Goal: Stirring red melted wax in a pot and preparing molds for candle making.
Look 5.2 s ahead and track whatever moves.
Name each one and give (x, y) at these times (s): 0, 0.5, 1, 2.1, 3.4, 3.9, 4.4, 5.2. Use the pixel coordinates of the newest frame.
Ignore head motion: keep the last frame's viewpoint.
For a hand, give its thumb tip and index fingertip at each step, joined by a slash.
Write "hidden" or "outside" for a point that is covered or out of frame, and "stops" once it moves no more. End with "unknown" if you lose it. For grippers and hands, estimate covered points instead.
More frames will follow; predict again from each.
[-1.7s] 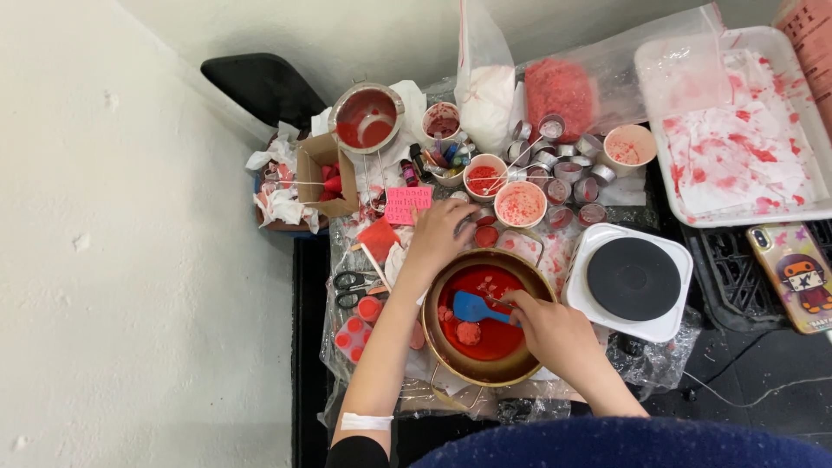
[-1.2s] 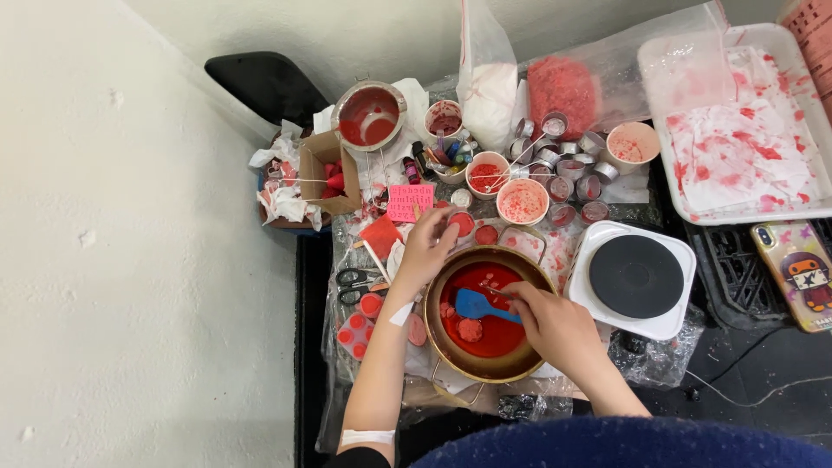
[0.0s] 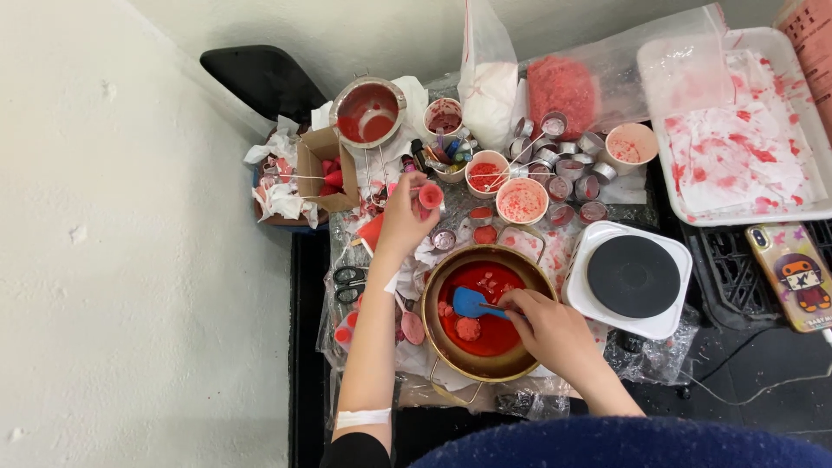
blue silicone spatula: (493, 309) (491, 311) (489, 311) (490, 314) (488, 341) stops
small round red wax candle: (430, 196) (444, 199) hidden (445, 210) stops
empty aluminum tealight cup: (443, 241) (443, 241) hidden (444, 243) (488, 304) (467, 298) (431, 237) (436, 237)
thin flat stick: (495, 306) (494, 307) (493, 309) (497, 310) (499, 275) (482, 287) (517, 275) (503, 287)
left hand: (439, 208)/(424, 178) (450, 213)/(444, 184) (475, 229)/(470, 214) (450, 242)/(439, 235) (489, 335)/(481, 290) (476, 320)/(461, 287) (440, 252)/(422, 225) (438, 245)/(424, 215)
right hand: (510, 315)/(506, 305) (511, 317)/(507, 306) (509, 318)/(506, 308) (510, 320)/(507, 308) (502, 301)/(504, 279) (477, 313)/(485, 290) (526, 297)/(531, 279) (526, 306)/(521, 282)

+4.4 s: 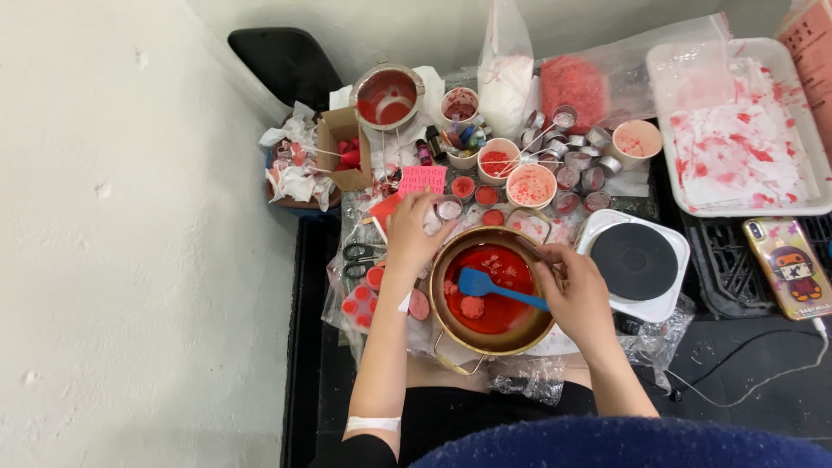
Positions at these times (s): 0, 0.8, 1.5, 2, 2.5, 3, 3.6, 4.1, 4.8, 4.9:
gold pot with handles: (494, 290) (494, 290) (494, 290) (494, 290) (498, 278) (489, 278) (581, 261) (646, 263) stops
blue silicone spatula: (504, 292) (504, 292) (500, 289) (549, 285) (582, 293) (562, 300) (669, 308) (688, 320) (687, 324) (683, 297)
thin flat stick: (530, 246) (517, 256) hidden hidden hidden hidden hidden hidden hidden hidden
left hand: (456, 224)/(440, 198) (453, 219)/(442, 190) (387, 250)/(394, 250) (427, 261)/(419, 252) (463, 334)/(454, 343) (432, 326)/(439, 309) (491, 296)/(504, 282) (554, 262)/(562, 261) (551, 274)/(546, 253) (556, 276)/(551, 256)
right hand: (539, 267)/(544, 250) (538, 275)/(534, 252) (526, 305)/(539, 279) (589, 288)/(592, 278) (625, 289)/(626, 286) (606, 300)/(605, 299) (731, 333)/(728, 330) (727, 346)/(733, 338) (742, 320)/(728, 330) (721, 311)/(715, 317)

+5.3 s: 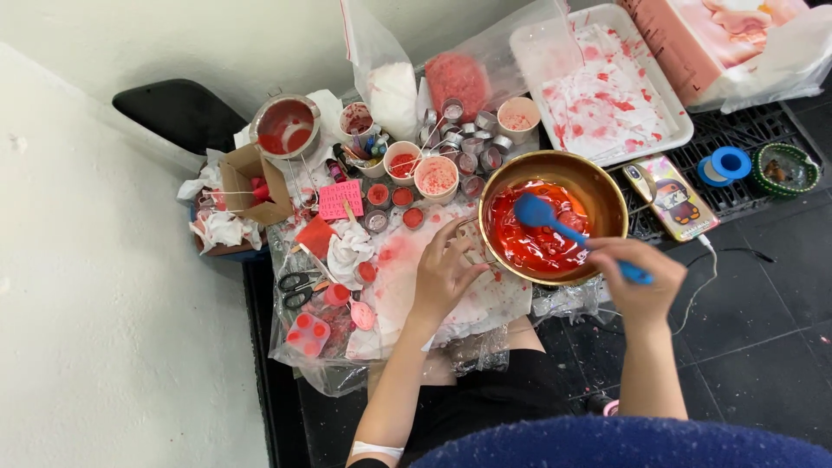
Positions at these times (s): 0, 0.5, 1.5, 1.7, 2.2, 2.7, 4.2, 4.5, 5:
gold pot with handles: (553, 217) (551, 218) (552, 223) (545, 214) (545, 216) (542, 203) (544, 201) (544, 207) (544, 209)
blue silicone spatula: (578, 238) (621, 254) (601, 243) (596, 259) (601, 228) (589, 225) (588, 228) (640, 224) (592, 161)
left hand: (491, 267)/(469, 242) (491, 272)/(471, 251) (493, 263)/(475, 231) (489, 259)/(467, 219) (489, 263)/(463, 223) (492, 257)/(464, 227) (488, 253)/(464, 219) (487, 256)/(464, 221) (478, 254)/(459, 225)
right hand: (602, 245)/(603, 246) (650, 238)/(632, 252) (625, 245)/(615, 252) (637, 243)/(618, 257) (620, 232)/(612, 236) (560, 292)/(608, 272) (615, 258)/(627, 239) (685, 221)/(687, 212) (610, 156)/(622, 139)

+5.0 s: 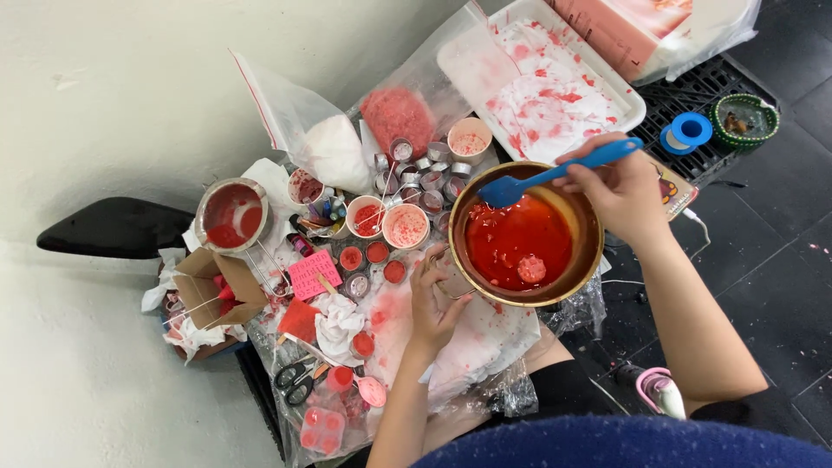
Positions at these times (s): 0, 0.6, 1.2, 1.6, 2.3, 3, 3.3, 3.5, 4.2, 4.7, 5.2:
blue silicone spatula: (558, 173) (580, 182) (516, 195) (520, 236) (559, 254) (622, 256) (607, 261) (622, 261) (601, 217) (618, 215) (619, 238)
left hand: (472, 294)/(445, 270) (475, 295)/(448, 271) (474, 300)/(452, 283) (474, 298)/(452, 282) (473, 295)/(451, 277) (490, 264)/(485, 271) (492, 263)/(492, 249) (476, 268)/(472, 250) (478, 304)/(452, 285) (482, 305)/(455, 286) (487, 304)/(461, 294)
right hand: (575, 169)/(583, 151) (588, 164)/(586, 160) (520, 198)/(519, 193) (524, 249)/(522, 246) (565, 240)/(577, 261) (641, 248)/(634, 243) (626, 255)/(627, 242) (643, 242)/(646, 245) (602, 222)/(607, 210) (618, 208)/(627, 202) (622, 219)/(623, 223)

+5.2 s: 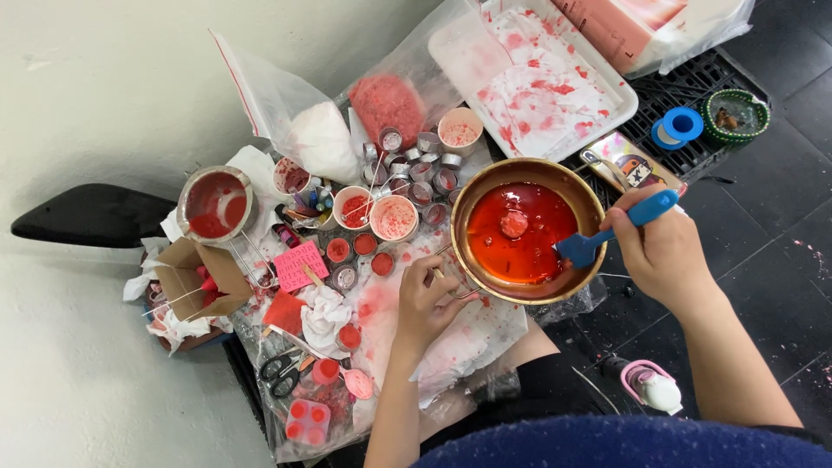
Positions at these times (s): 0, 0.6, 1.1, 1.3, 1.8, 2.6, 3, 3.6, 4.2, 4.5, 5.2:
blue silicone spatula: (611, 231) (583, 265) (583, 268) (593, 250) (617, 254) (583, 240) (599, 245) (574, 247) (570, 225) (583, 221) (572, 236)
left hand: (478, 298)/(452, 288) (495, 305)/(476, 293) (477, 298)/(456, 279) (480, 298)/(456, 278) (480, 301)/(453, 277) (484, 300)/(454, 279) (482, 300)/(453, 278) (476, 302)/(447, 272) (475, 297)/(425, 259) (477, 302)/(431, 268) (475, 303)/(438, 270)
right hand: (615, 212)/(616, 216) (599, 248)/(603, 249) (615, 261)/(602, 275) (621, 245)/(608, 259) (653, 230)/(634, 253) (609, 226)/(599, 249) (631, 220)/(615, 250) (600, 228)/(593, 254) (588, 214)/(578, 231) (602, 210)/(592, 233) (593, 225)/(587, 247)

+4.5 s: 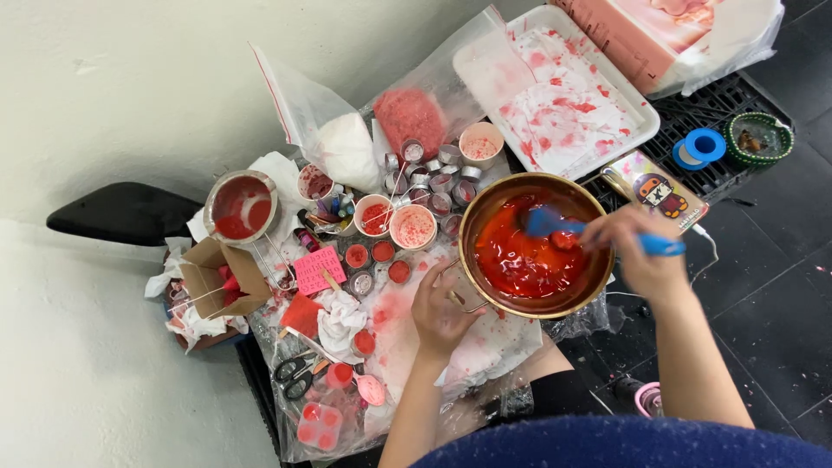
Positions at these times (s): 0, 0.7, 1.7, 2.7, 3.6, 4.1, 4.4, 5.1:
blue silicone spatula: (598, 233) (587, 248) (629, 232) (566, 209) (541, 191) (573, 222) (549, 254) (563, 243)
right hand: (618, 222)/(607, 245) (608, 237)/(602, 258) (674, 205)/(639, 233) (571, 159)/(562, 204) (540, 154)/(538, 179) (583, 183)/(574, 218) (539, 230)/(547, 253) (557, 221)/(560, 238)

